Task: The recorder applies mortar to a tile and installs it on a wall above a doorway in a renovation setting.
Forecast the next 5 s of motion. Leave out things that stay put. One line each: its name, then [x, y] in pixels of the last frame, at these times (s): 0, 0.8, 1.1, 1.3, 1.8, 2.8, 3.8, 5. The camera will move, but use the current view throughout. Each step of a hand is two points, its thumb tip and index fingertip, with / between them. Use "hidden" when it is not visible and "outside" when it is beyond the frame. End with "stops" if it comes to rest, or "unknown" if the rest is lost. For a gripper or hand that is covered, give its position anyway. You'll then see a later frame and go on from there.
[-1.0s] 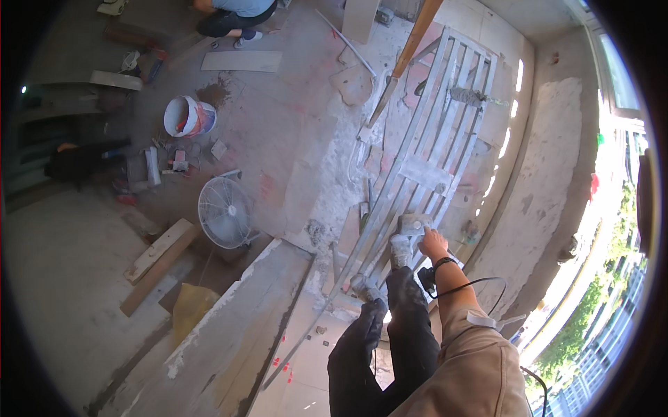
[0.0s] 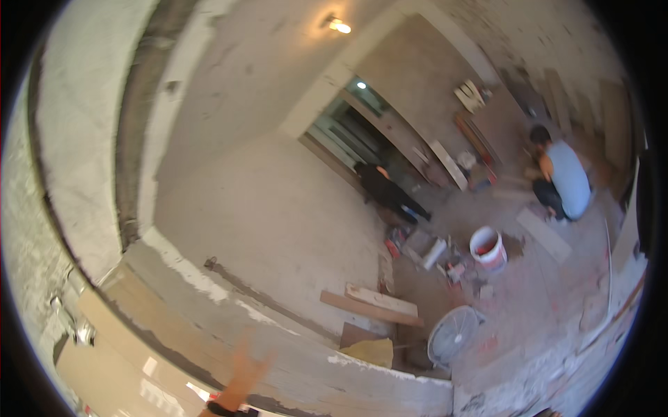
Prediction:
grey rubber mallet with wooden handle: outside [351, 308] [369, 285] [380, 246] [77, 195] [23, 194] [31, 186] [62, 263]
left hand: [272, 351]/[255, 328] [405, 363]/[392, 328] [369, 348]/[368, 321] [164, 308]/[131, 295] [85, 235]/[65, 217] [91, 228]/[67, 216] [82, 228]/[62, 216] [72, 223]/[61, 205]
right hand: outside [403, 350]/[398, 326] [404, 343]/[409, 322] [416, 331]/[417, 315] [115, 373]/[138, 369] [35, 252]/[19, 226] [29, 212]/[24, 194] [57, 259]/[53, 255]

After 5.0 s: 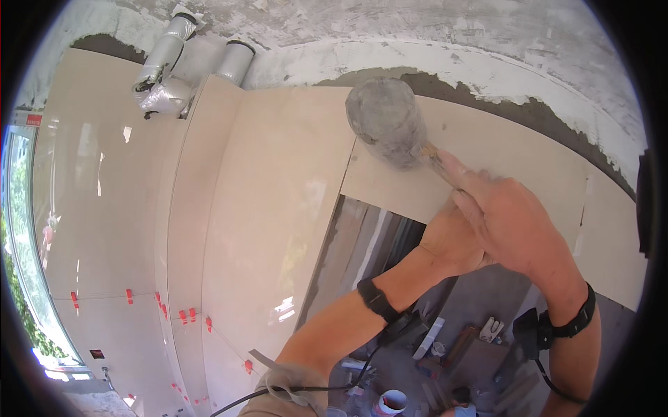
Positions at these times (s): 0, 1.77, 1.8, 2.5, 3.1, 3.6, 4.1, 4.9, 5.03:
grey rubber mallet with wooden handle: [392, 127] [548, 204] [547, 199] [564, 185] [555, 190] [553, 111] [404, 111] [471, 91] [467, 98]
left hand: [505, 240]/[506, 185] [493, 257]/[485, 195] [492, 254]/[485, 194] [495, 248]/[493, 184] [498, 249]/[495, 184] [501, 250]/[498, 186] [504, 253]/[498, 200] [507, 253]/[502, 190] [507, 252]/[503, 190]
right hand: [470, 198]/[451, 152] [552, 307]/[569, 256] [552, 307]/[569, 255] [575, 290]/[590, 243] [568, 298]/[581, 249] [577, 236]/[584, 182] [482, 191]/[468, 144] [520, 185]/[513, 136] [526, 184]/[518, 137]

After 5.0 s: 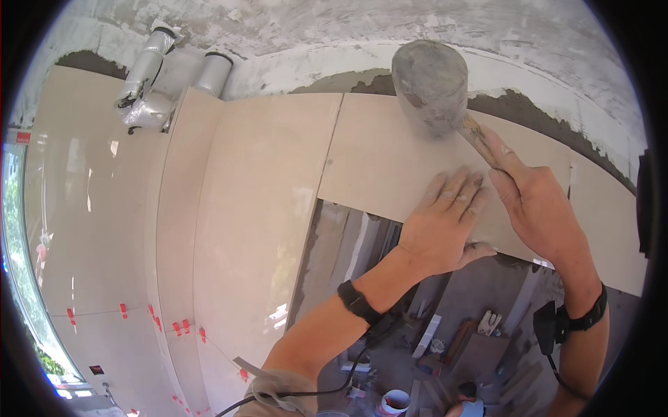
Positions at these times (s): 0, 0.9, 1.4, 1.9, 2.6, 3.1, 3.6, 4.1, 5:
grey rubber mallet with wooden handle: [434, 96] [561, 185] [554, 140] [522, 146] [350, 135] [376, 118] [401, 101] [457, 82] [517, 227]
left hand: [490, 247]/[481, 185] [483, 244]/[476, 183] [478, 244]/[472, 185] [473, 244]/[468, 185] [481, 239]/[475, 192] [484, 246]/[474, 191] [488, 248]/[470, 194] [486, 246]/[475, 186] [454, 237]/[456, 190]
right hand: [501, 177]/[490, 131] [577, 278]/[590, 231] [575, 258]/[585, 207] [552, 263]/[560, 211] [439, 197]/[415, 154] [459, 191]/[438, 147] [483, 180]/[465, 132] [528, 189]/[517, 135] [529, 319]/[547, 276]

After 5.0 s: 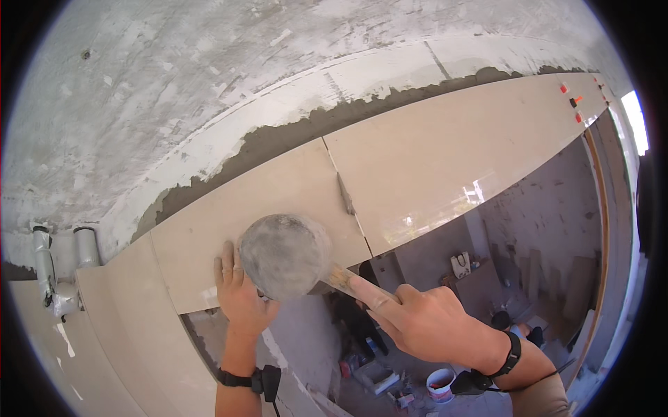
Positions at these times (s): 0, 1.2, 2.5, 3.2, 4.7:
grey rubber mallet with wooden handle: [291, 259] [286, 196] [347, 132] [353, 77] [460, 101]
left hand: [281, 283]/[253, 250] [297, 281]/[256, 244] [296, 278]/[253, 242] stops
right hand: [383, 311]/[361, 274] [365, 272]/[340, 228] [372, 214]/[388, 223] [364, 166]/[389, 173] [493, 165]/[473, 201]

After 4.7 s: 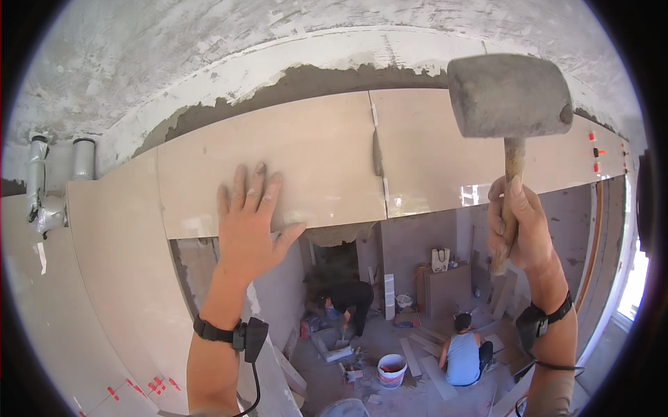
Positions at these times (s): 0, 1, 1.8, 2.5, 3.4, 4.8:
grey rubber mallet with wooden handle: [510, 106] [531, 215] [536, 246] [536, 266] [481, 87] [301, 90]
left hand: [302, 220]/[277, 174] [351, 166]/[370, 153] [290, 296]/[289, 273] unknown
right hand: [522, 171]/[494, 197] [523, 258]/[501, 269] [520, 284]/[504, 290] [528, 299]/[506, 313] [506, 171]/[480, 164] [386, 132]/[366, 97]

